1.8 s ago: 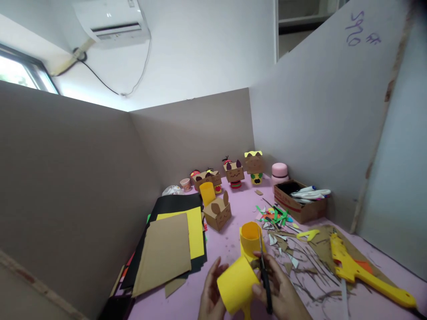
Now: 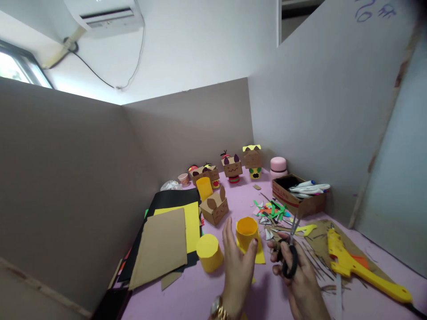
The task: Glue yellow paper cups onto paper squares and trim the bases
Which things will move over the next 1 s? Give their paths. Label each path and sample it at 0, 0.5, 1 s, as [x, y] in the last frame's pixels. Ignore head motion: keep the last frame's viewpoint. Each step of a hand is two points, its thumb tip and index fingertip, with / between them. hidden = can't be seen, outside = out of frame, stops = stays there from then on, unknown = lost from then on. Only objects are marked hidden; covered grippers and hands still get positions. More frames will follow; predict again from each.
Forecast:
black-handled scissors: [290, 249] [290, 249] [276, 248]
left hand: [249, 241]/[230, 222] [258, 235]/[250, 213] [244, 233]/[235, 213]
right hand: [280, 243]/[278, 236] [281, 242]/[279, 237] [260, 250]/[270, 236]

